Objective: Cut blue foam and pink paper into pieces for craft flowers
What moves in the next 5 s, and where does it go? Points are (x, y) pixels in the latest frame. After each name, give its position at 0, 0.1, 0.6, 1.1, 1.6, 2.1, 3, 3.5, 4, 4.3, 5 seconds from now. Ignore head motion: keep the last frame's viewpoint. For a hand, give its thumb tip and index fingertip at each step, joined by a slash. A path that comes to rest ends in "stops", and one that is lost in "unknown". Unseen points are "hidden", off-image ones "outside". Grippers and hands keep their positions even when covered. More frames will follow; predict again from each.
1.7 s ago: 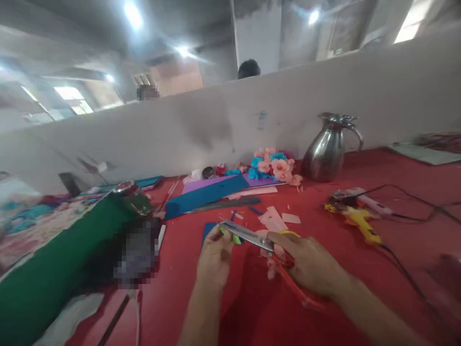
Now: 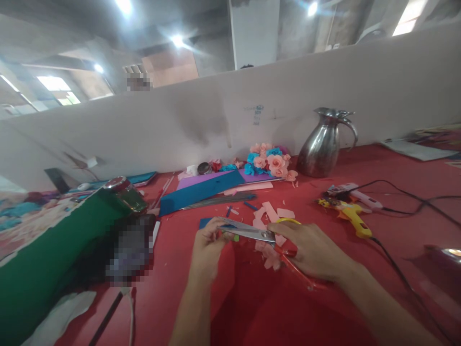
scissors with yellow and red handles: (271, 237) (271, 238) (272, 240) (271, 243) (271, 244) (282, 222) (281, 220) (281, 222) (270, 230) (266, 234) (266, 236)
green petal template: (233, 236) (233, 237) (232, 242) (229, 243) (228, 243) (229, 236) (237, 241) (243, 259) stops
folded blue petal stack: (226, 229) (226, 229) (224, 234) (222, 236) (223, 235) (226, 231) (257, 239) (252, 237) (234, 231) stops
left hand: (235, 233)/(235, 233) (235, 233)/(235, 234) (233, 237)/(232, 237) (232, 238)/(230, 240) (232, 238)/(231, 242) (233, 234)/(233, 231) (241, 238)/(244, 222) (258, 235)/(258, 233) (234, 227)/(233, 225) stops
right hand: (281, 249)/(268, 232) (283, 248)/(268, 232) (285, 250)/(272, 248) (286, 253)/(274, 255) (284, 253)/(274, 256) (281, 232)/(278, 224) (268, 233)/(274, 223) (261, 238)/(270, 227) (269, 248)/(268, 225) (271, 250)/(265, 228) (272, 250)/(263, 233)

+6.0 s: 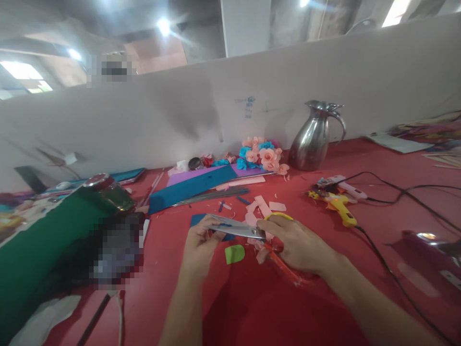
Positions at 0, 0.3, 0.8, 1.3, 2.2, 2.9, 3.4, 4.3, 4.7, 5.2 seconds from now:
scissors with yellow and red handles: (261, 235) (261, 234) (275, 217) (283, 215) stops
folded blue petal stack: (225, 233) (222, 233) (227, 229) (244, 239) (246, 231) stops
left hand: (227, 227)/(226, 230) (223, 228)/(221, 224) (228, 228)/(225, 218) (248, 228)/(245, 217) (246, 229)/(245, 227) (248, 231)/(244, 230) (254, 228)/(253, 224) (248, 229)/(246, 228) (249, 231)/(245, 230) (250, 226)/(246, 224)
right hand: (270, 245)/(258, 235) (272, 243)/(261, 239) (282, 225)/(278, 216) (249, 237)/(251, 247) (252, 235)/(250, 237) (254, 235)/(248, 237) (255, 235)/(258, 234) (254, 229)/(250, 234) (254, 232)/(248, 232) (257, 232)/(256, 223)

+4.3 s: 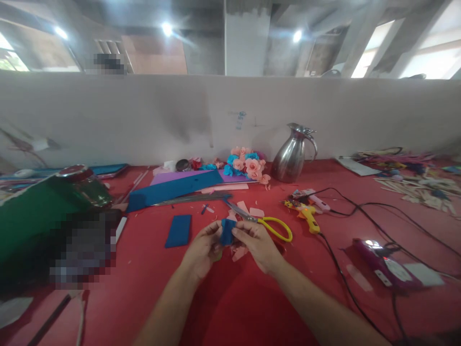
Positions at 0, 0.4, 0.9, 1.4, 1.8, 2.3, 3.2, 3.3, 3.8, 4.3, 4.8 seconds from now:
left hand: (227, 230)/(226, 229) (228, 232)/(225, 231) (229, 227)/(226, 225) (230, 227)/(228, 225) (232, 235)/(228, 227) (229, 229)/(219, 223) (231, 231)/(223, 224) (232, 230)/(223, 224) (231, 232)/(225, 225) (224, 225)/(224, 224) (231, 229)/(220, 212)
right hand: (232, 230)/(228, 234) (232, 232)/(226, 232) (235, 232)/(235, 225) (230, 243)/(233, 220) (231, 241)/(232, 217) (234, 236)/(228, 232) (231, 236)/(228, 236) (231, 238)/(229, 234) (233, 238)/(231, 237) (233, 233)/(233, 234) (234, 227)/(236, 233)

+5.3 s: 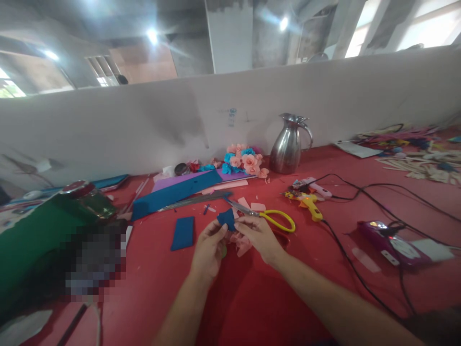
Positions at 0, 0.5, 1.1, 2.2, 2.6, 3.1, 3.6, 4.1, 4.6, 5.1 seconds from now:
folded blue petal stack: (227, 220) (227, 219) (230, 221) (229, 222) (240, 212) (235, 217) (233, 219) (241, 212) (236, 217) (231, 221)
rounded blue petal pieces: hidden hidden hidden hidden (221, 222) (225, 220) (224, 223) (212, 222) (168, 237) (161, 247)
left hand: (230, 226)/(226, 222) (231, 227)/(225, 224) (233, 228)/(230, 222) (233, 228)/(231, 231) (226, 223)/(225, 227) (230, 225)/(232, 226) (225, 222)/(229, 227) (207, 223)/(204, 219) (166, 236)/(166, 224) unknown
right hand: (234, 225)/(231, 227) (233, 230)/(230, 226) (240, 225)/(238, 226) (240, 226)/(240, 229) (244, 214)/(248, 217) (238, 218)/(239, 223) (236, 221)/(237, 224) (244, 214)/(246, 218) (239, 218)/(244, 223) (236, 223)/(239, 227)

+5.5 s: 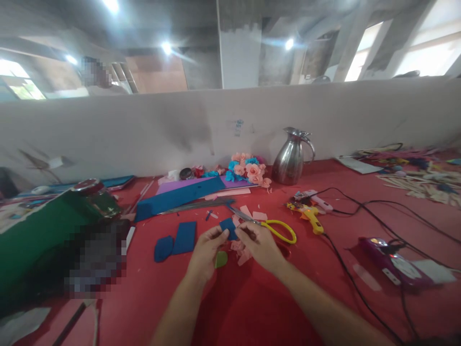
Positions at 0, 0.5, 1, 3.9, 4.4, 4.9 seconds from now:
scissors with yellow and red handles: (262, 224) (258, 226) (256, 265) hidden hidden (245, 267)
folded blue petal stack: (229, 229) (211, 227) (209, 224) (214, 225) stops
left hand: (231, 232)/(229, 235) (216, 229)/(213, 229) (210, 226)/(207, 227) (218, 226)/(212, 232) stops
right hand: (239, 229)/(237, 235) (278, 245)/(265, 227) (271, 281)/(262, 269) unknown

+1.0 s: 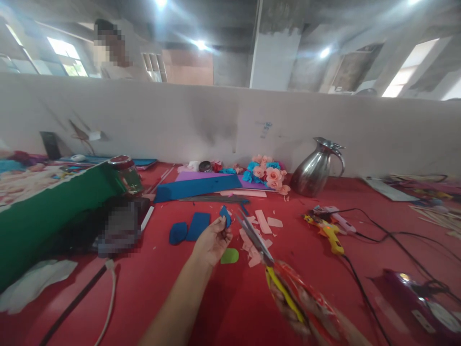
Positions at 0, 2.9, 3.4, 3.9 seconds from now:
scissors with yellow and red handles: (272, 268) hidden hidden (261, 267)
left hand: (226, 220)/(223, 220) (235, 221)/(229, 226) stops

